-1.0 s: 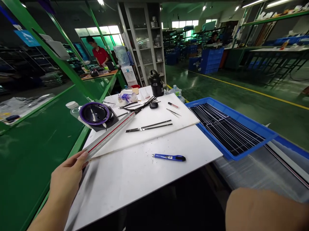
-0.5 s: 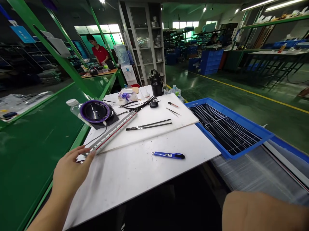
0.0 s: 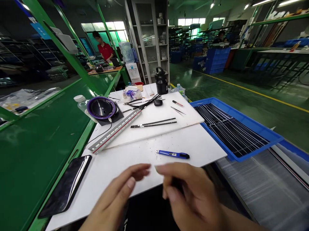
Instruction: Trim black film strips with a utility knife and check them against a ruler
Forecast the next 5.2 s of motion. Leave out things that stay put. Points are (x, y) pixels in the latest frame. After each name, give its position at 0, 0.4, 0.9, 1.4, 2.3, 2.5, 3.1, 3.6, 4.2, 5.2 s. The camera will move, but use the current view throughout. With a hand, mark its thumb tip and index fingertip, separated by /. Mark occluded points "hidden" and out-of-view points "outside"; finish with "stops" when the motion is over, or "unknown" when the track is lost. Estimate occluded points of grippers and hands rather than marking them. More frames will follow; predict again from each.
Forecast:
blue utility knife: (173, 154) (173, 154) (173, 154) (175, 149) (169, 186) (168, 186) (168, 186) (174, 188) (168, 187) (173, 183)
black film strip: hidden (156, 179) (151, 187) (140, 194) (159, 186) (159, 185) (159, 186) (159, 185) (159, 185) (160, 192)
left hand: (132, 177)/(140, 167) (152, 179)/(153, 205) (149, 183)/(154, 201) (142, 192)/(145, 205) (159, 182)/(162, 202) (160, 181)/(161, 202) (160, 181)/(160, 201) (160, 182)/(159, 204) (159, 183)/(160, 201) (159, 187)/(164, 199)
right hand: (166, 195)/(156, 176) (159, 179)/(156, 156) (160, 176)/(152, 168) (180, 156)/(173, 148) (187, 201)/(168, 184) (185, 201)/(167, 184) (188, 200)/(167, 184) (190, 203)/(168, 184) (187, 205)/(167, 185) (190, 201)/(172, 180)

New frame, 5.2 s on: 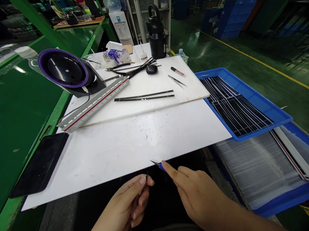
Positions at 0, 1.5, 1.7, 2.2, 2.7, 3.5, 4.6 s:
blue utility knife: (162, 167) (155, 169) (155, 170) (159, 173) (156, 170) (157, 171) (162, 161)
black film strip: (146, 177) (144, 170) (144, 170) (144, 170) (144, 170) (144, 170) (137, 181)
left hand: (144, 173)/(151, 184) (144, 171)/(141, 190) (146, 171)/(141, 191) (146, 170)/(140, 189) (145, 171)/(141, 189) (145, 170)/(138, 190) (140, 175)/(138, 192)
right hand: (180, 186)/(160, 164) (174, 185)/(154, 168) (174, 187)/(154, 168) (175, 188)/(154, 170) (175, 188)/(155, 169) (177, 188)/(156, 168) (176, 170)/(160, 154)

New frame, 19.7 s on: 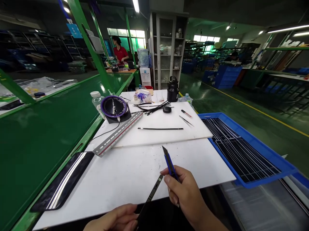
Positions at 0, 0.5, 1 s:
blue utility knife: (171, 168) (157, 188) (172, 215)
black film strip: (151, 196) (141, 213) (138, 219)
right hand: (164, 174)/(162, 175) (150, 197)/(148, 199) (174, 228)/(161, 213)

